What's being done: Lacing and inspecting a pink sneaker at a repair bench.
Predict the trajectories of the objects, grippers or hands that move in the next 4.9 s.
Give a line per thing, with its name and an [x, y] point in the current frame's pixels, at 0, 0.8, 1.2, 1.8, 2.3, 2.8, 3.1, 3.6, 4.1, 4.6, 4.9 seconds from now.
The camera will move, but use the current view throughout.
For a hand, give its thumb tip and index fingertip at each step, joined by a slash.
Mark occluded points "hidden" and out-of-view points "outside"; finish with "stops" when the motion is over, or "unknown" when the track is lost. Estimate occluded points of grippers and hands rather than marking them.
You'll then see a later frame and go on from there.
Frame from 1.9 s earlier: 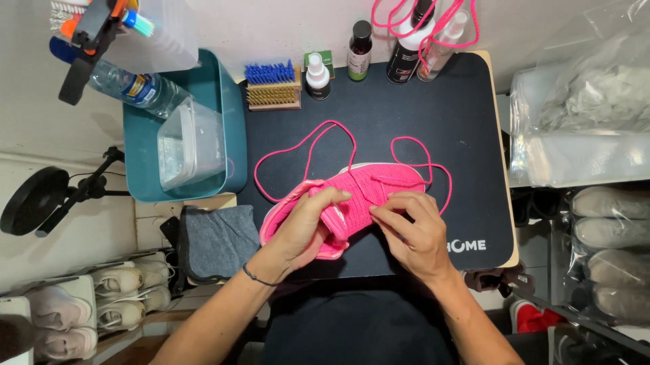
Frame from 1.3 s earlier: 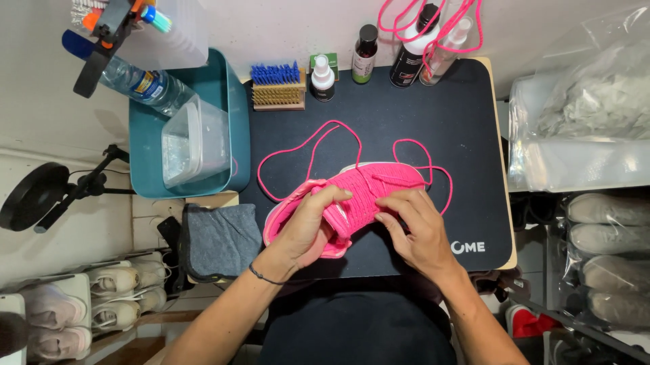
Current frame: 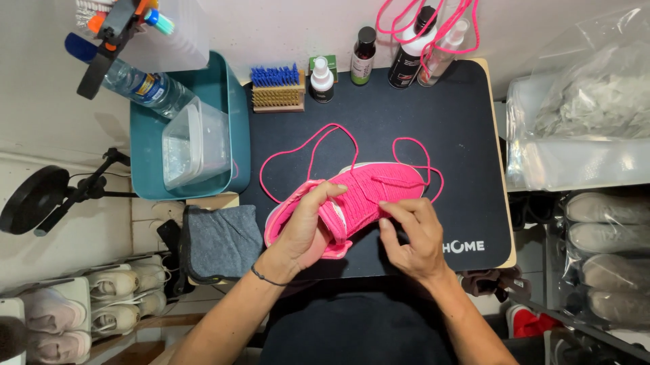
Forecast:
left hand: [355, 184]/[348, 184] [348, 179]/[351, 180] [334, 174]/[347, 180] [321, 175]/[338, 187] [324, 174]/[342, 179] [320, 172]/[339, 180] [325, 168]/[342, 176] [322, 169]/[341, 177] [322, 170]/[341, 177] [324, 167]/[344, 176] [319, 176]/[334, 183]
right hand: [382, 217]/[382, 205] [372, 216]/[367, 204] [369, 232]/[356, 229] [365, 236]/[360, 233] [370, 209]/[365, 203] [360, 228]/[355, 226] [371, 210]/[364, 205] [377, 214]/[371, 204] [366, 232]/[357, 229] [372, 215]/[364, 213] [371, 230]/[366, 222]

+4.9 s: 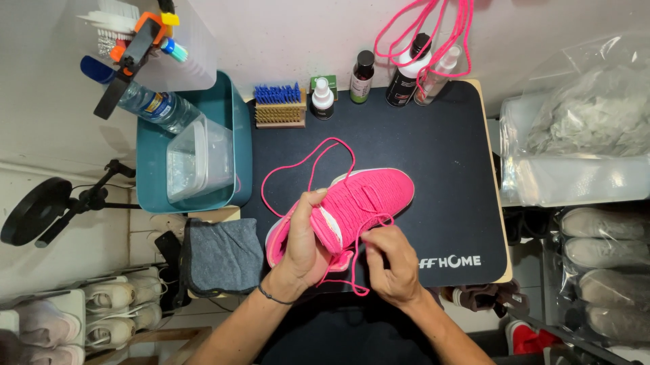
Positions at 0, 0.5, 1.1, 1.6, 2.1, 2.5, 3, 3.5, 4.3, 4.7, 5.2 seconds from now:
pink knit sneaker: [343, 214] [344, 215] [343, 216] [344, 215] [343, 216] [343, 216] [343, 215] [342, 216] [344, 222] [349, 230] [347, 231]
pink shoelace of the sneaker: [355, 201] [357, 203] [356, 202] [357, 203] [357, 203] [359, 203] [358, 202] [357, 202] [353, 191] [363, 185] [331, 181]
left hand: [322, 190]/[336, 196] [322, 190]/[341, 198] [321, 191]/[345, 197] [325, 189]/[332, 205] [327, 188]/[346, 191] [329, 185]/[347, 190] [328, 186]/[345, 192] [327, 185]/[345, 192] [332, 198]/[351, 203] [324, 200]/[359, 228] [328, 195]/[356, 217]
right hand: [371, 243]/[366, 235] [374, 248]/[363, 246] [368, 258]/[359, 260] [355, 262]/[347, 263] [379, 220]/[376, 234] [367, 231]/[366, 237] [368, 237]/[373, 242] [370, 234]/[375, 238] [356, 200]/[370, 202] [336, 176]/[346, 165] [311, 158]/[314, 141]

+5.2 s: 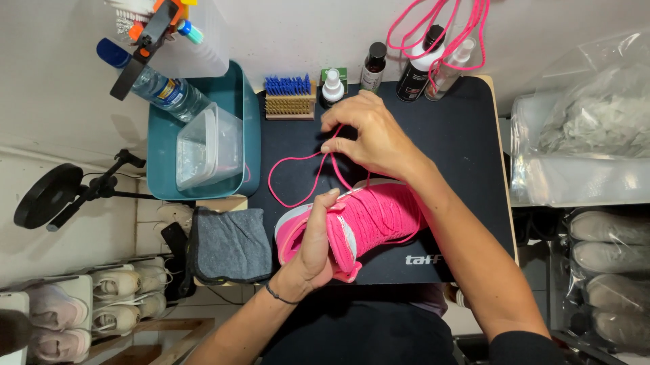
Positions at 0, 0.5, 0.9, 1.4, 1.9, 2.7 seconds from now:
pink shoelace of the sneaker: [340, 172] [360, 156] [363, 165] stops
left hand: [338, 185]/[365, 208] [334, 188]/[352, 204] [327, 191]/[315, 212] [366, 157]/[357, 173] [359, 150]/[357, 170] [363, 129]/[364, 143]
right hand: [321, 149]/[325, 132] [362, 207]/[365, 199] [371, 175]/[373, 186] [382, 178]/[379, 185] [380, 188]/[380, 190] [372, 190]/[367, 192]

